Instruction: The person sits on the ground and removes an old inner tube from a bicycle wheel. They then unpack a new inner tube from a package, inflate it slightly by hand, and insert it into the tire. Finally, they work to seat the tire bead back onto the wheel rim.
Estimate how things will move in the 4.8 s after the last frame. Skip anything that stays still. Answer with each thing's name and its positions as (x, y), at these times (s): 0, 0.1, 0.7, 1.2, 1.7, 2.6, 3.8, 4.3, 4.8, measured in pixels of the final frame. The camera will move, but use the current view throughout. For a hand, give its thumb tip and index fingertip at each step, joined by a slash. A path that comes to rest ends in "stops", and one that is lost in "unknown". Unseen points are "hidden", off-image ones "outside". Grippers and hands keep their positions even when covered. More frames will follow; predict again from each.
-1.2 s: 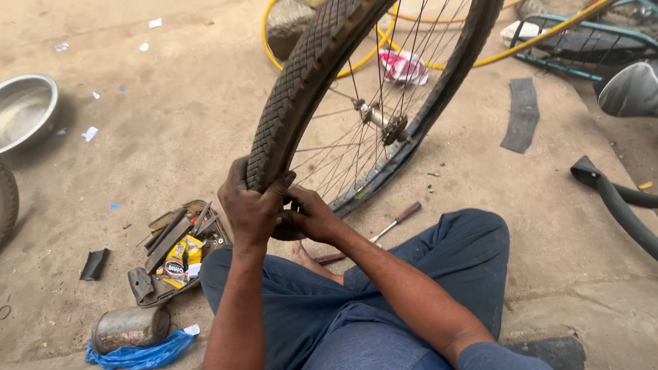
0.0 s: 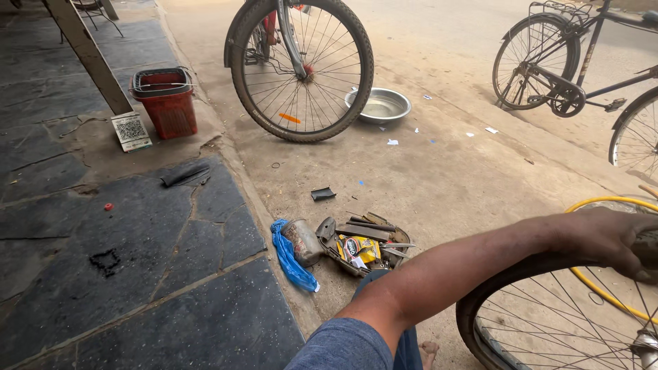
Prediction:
spoked bicycle wheel with black tire and sprocket: (632, 334) (634, 340) (655, 359) outside outside outside hidden hidden hidden
left hand: (645, 278)/outside (654, 283)/outside outside (638, 264)/(628, 214) (587, 246)/(588, 206) (532, 270)/(530, 239) unknown
right hand: (635, 266)/(616, 253) (626, 278)/(610, 264) (572, 277)/(570, 262) (555, 304)/(559, 297) (477, 283)/(475, 271) (476, 276)/(488, 260) unknown

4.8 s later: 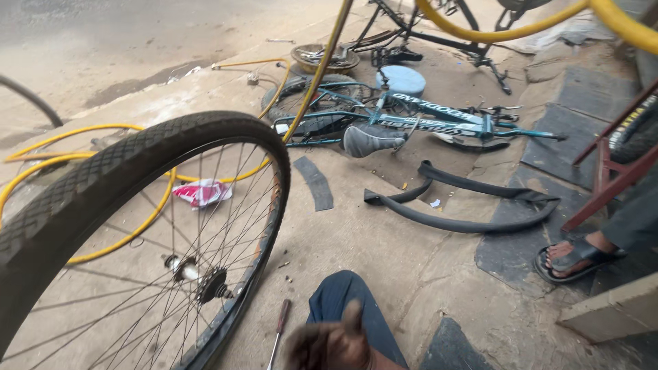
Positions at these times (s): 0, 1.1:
right hand: (374, 275)/(317, 299) outside

